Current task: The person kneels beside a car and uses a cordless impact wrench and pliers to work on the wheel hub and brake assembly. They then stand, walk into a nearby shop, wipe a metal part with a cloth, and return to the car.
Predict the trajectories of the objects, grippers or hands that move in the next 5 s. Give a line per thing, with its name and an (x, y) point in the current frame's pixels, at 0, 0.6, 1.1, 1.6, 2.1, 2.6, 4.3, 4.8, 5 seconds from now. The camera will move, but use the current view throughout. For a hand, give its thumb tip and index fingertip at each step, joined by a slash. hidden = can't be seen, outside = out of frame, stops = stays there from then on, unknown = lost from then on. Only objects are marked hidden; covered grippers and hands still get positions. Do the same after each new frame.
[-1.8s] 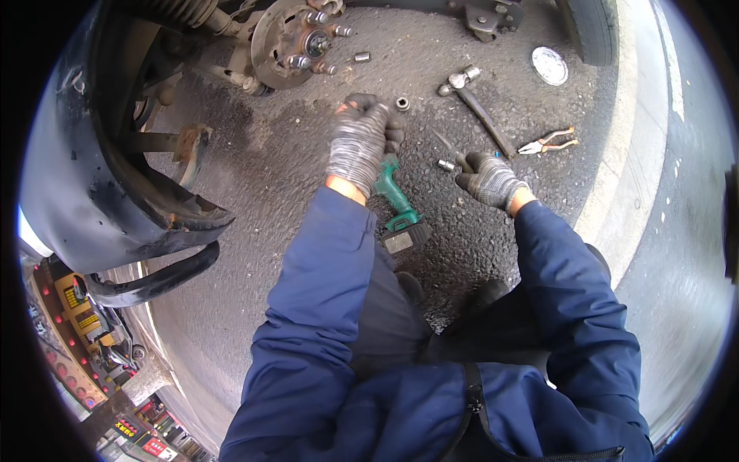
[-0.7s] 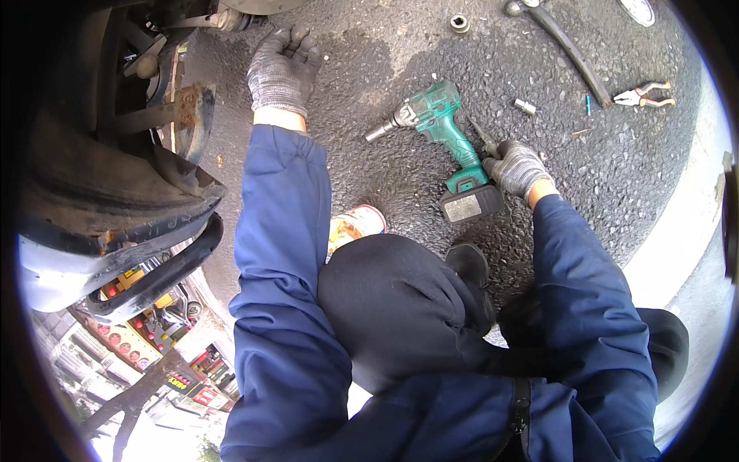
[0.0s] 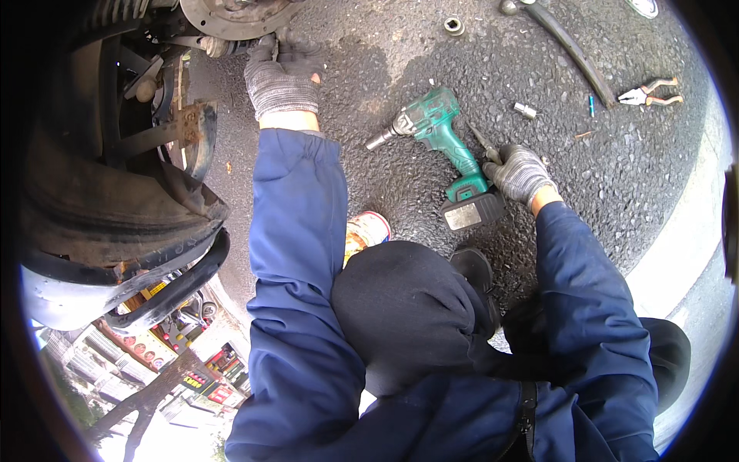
green cordless impact wrench: (451, 147) (451, 147) (451, 147) (447, 142) (439, 142) (386, 102) (347, 100) (397, 124) (409, 132)
yellow-handled needle-nose pliers: (491, 152) (490, 152) (492, 152) (514, 142) stops
left hand: (264, 40)/(273, 36) (266, 37)/(269, 35) (264, 36)/(269, 31) (314, 53)/(313, 55) (194, 40)/(181, 42) (207, 20)/(195, 21) (187, 17)/(193, 8) (202, 27)/(191, 26) (205, 29)/(190, 28)
right hand: (490, 165)/(501, 164) (489, 165)/(502, 165) (491, 167)/(506, 163) (449, 159)/(465, 128) (421, 145)/(429, 132) (367, 76)/(362, 84) (317, 82)/(326, 83) (372, 97)/(381, 107) (383, 105)/(393, 109)

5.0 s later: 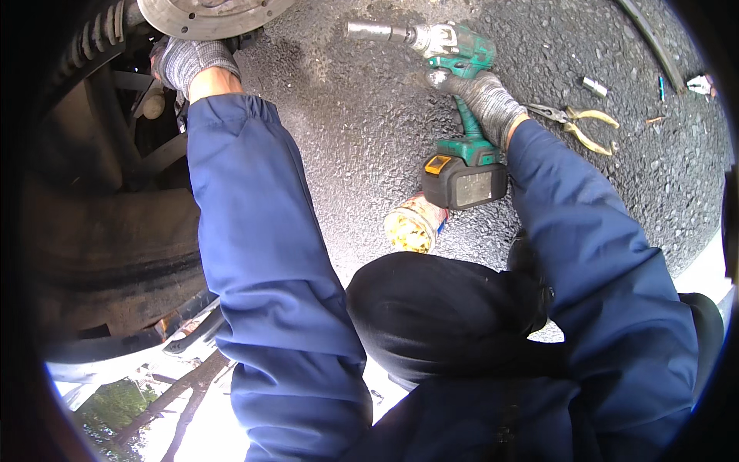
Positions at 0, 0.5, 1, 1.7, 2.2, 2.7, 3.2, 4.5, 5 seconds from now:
green cordless impact wrench: (464, 109) (506, 127) (515, 135) stops
left hand: (204, 26)/(188, 29) (215, 66)/(213, 66) (294, 19)/(303, 18) (294, 4)/(304, 10) (295, 3)/(293, 2) (291, 4)/(288, 1) (293, 3)/(294, 5) (272, 32)/(271, 28) (263, 40)/(265, 32)
right hand: (431, 80)/(443, 82) (494, 133)/(515, 115) (513, 129)/(531, 108) unknown

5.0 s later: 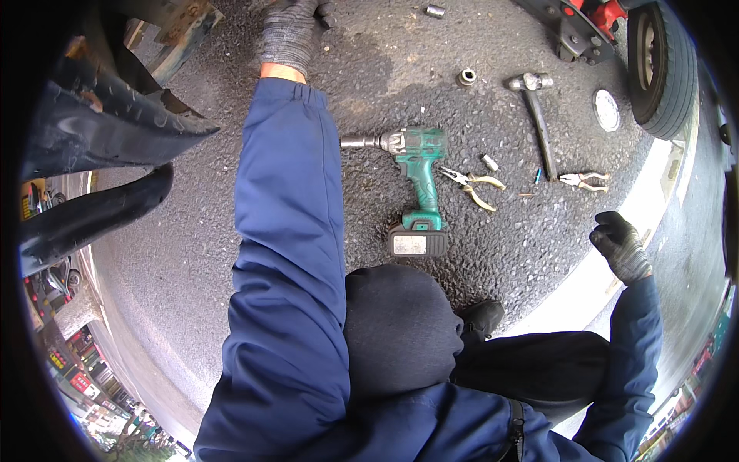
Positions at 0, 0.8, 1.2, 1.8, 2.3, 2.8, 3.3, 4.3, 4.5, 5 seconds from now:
right hand: (594, 238)/(598, 221) (594, 240)/(597, 223) (595, 241)/(597, 224) (594, 240)/(597, 223) (594, 239)/(597, 222) (593, 239)/(596, 223) (594, 240)/(597, 223) (598, 246)/(602, 232) (600, 245)/(602, 231) (604, 248)/(608, 239)

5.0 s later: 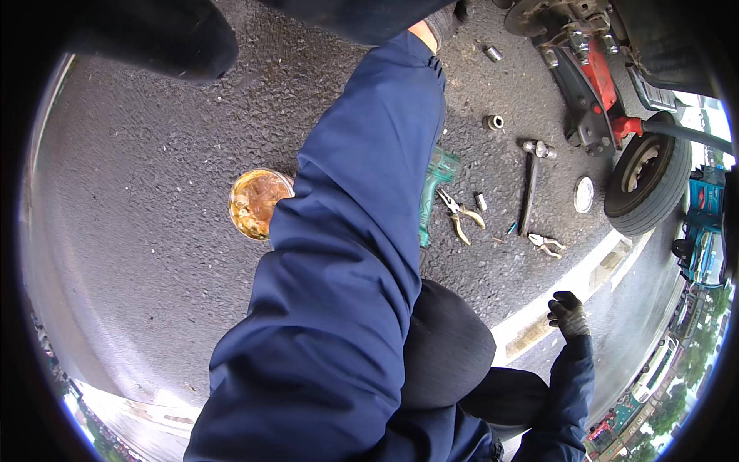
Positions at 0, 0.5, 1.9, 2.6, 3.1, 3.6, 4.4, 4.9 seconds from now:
right hand: (550, 304)/(554, 297) (550, 303)/(554, 297) (544, 303)/(547, 296) (545, 303)/(550, 296) (544, 299)/(550, 291) (540, 295)/(545, 288) (516, 271)/(518, 263) (543, 286)/(545, 277)

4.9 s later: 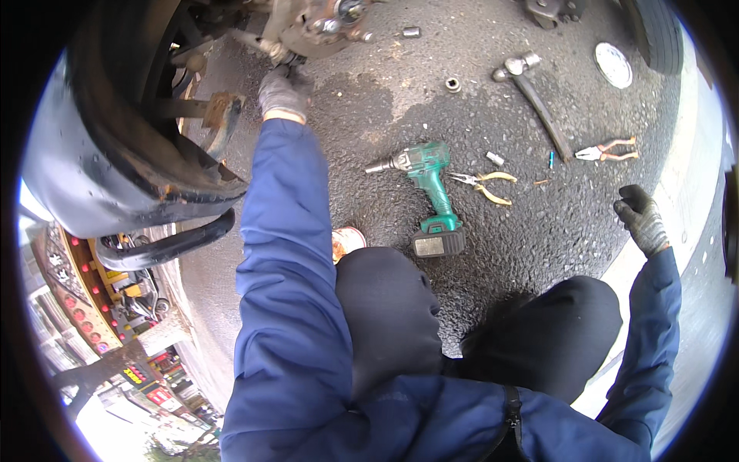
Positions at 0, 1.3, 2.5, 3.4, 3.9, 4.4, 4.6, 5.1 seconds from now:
yellow-handled needle-nose pliers: (484, 184) (484, 184) (484, 184) (484, 184) (484, 184) (475, 181) (481, 180) (447, 156)
left hand: (284, 68)/(291, 64) (310, 41)/(309, 40) (305, 43)/(305, 46) (304, 45)/(309, 52) (291, 45)/(308, 49) (299, 46)/(308, 46) (302, 49)/(309, 50) (332, 85)/(344, 91)
right hand: (615, 206)/(618, 193) (538, 222)/(552, 188) (553, 216)/(567, 184) (556, 209)/(565, 179) (538, 214)/(549, 186) (487, 204)/(487, 163) (495, 201)/(493, 169) (441, 159)/(461, 156)

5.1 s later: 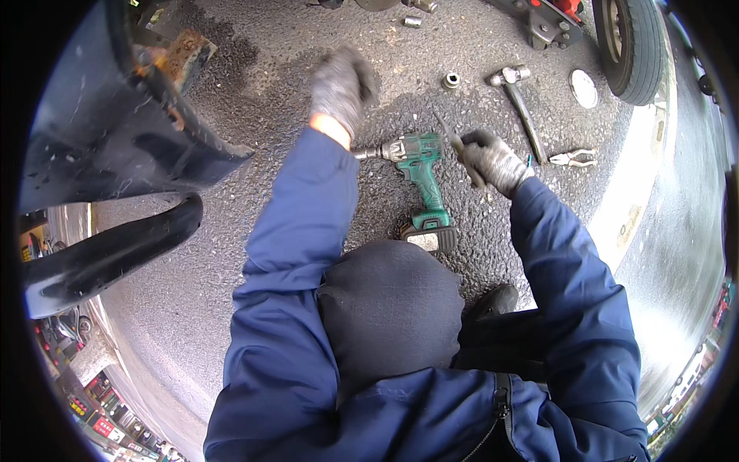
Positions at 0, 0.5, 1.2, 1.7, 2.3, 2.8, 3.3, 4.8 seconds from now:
yellow-handled needle-nose pliers: (461, 148) (438, 169) stops
orange-handled combination pliers: (573, 158) (573, 158) (546, 168) (348, 113) (299, 59) (302, 61) (303, 62) (295, 52)
left hand: (343, 49)/(355, 59) (426, 154)/(423, 154) (478, 166)/(472, 152) (374, 123)/(366, 111) (312, 66)/(310, 56) (317, 65)/(315, 55) (315, 73)/(313, 48) (305, 54)/(304, 40)
right hand: (452, 150)/(461, 151) (537, 157)/(542, 145) (542, 147)/(549, 139) (431, 117)/(437, 89) (539, 183)/(540, 157) (534, 180)/(535, 154) (537, 182)/(538, 157) (530, 181)/(531, 158)

